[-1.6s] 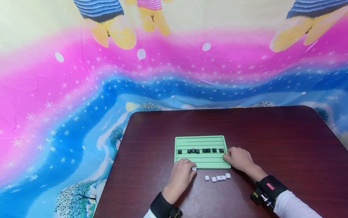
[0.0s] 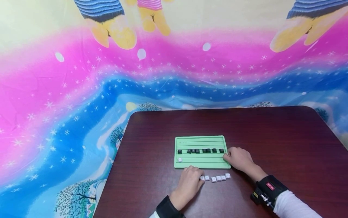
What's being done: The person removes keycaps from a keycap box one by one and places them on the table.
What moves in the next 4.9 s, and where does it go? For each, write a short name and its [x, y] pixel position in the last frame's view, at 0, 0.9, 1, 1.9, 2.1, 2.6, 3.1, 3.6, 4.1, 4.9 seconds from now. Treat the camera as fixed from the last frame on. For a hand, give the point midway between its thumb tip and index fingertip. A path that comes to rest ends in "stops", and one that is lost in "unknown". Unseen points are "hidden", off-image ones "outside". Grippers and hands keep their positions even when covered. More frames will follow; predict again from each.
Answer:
left hand: [206, 180] [206, 181] [206, 180] [204, 174] [202, 172] [198, 168] [194, 164] [190, 161] [187, 160] [184, 160]

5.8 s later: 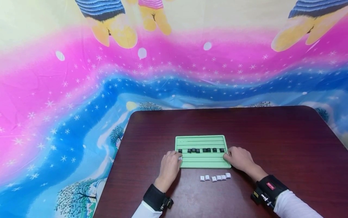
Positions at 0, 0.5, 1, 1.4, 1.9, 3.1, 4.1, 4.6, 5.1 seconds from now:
white keycap: [181, 159] [182, 159] [185, 162] [188, 164] [190, 168] [196, 175] [196, 178] stops
left hand: [184, 158] [186, 160] [189, 162] [192, 165] [194, 168] [200, 176] [200, 180] stops

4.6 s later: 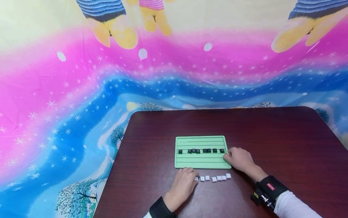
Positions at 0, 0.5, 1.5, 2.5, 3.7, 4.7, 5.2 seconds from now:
left hand: [200, 180] [201, 180] [199, 171] [204, 161] [219, 155] [225, 152] [225, 152]

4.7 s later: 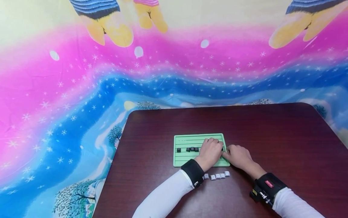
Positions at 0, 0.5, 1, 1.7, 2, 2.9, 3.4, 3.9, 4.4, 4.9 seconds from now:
black keycap: [222, 149] hidden hidden [222, 149] [220, 149] [222, 155] [224, 161] [227, 171] [231, 181] hidden
left hand: [223, 150] [224, 149] [224, 149] [222, 148] [222, 149] [225, 156] [227, 161] [229, 170] [232, 180] [231, 184]

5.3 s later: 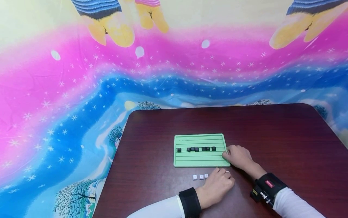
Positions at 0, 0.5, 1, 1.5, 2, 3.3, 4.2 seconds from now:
left hand: [231, 184] [230, 183] [230, 183] [232, 178] [229, 166] [222, 151] [218, 149]

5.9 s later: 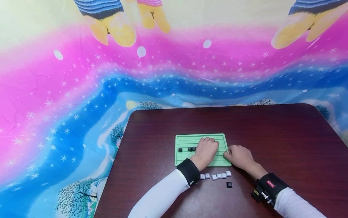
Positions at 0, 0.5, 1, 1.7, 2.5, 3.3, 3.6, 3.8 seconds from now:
black keycap: hidden [216, 148] [217, 151] [218, 156] [220, 163] hidden hidden hidden
left hand: [217, 147] [218, 148] [219, 152] [221, 158] [222, 165] [227, 176] [226, 180] [226, 183]

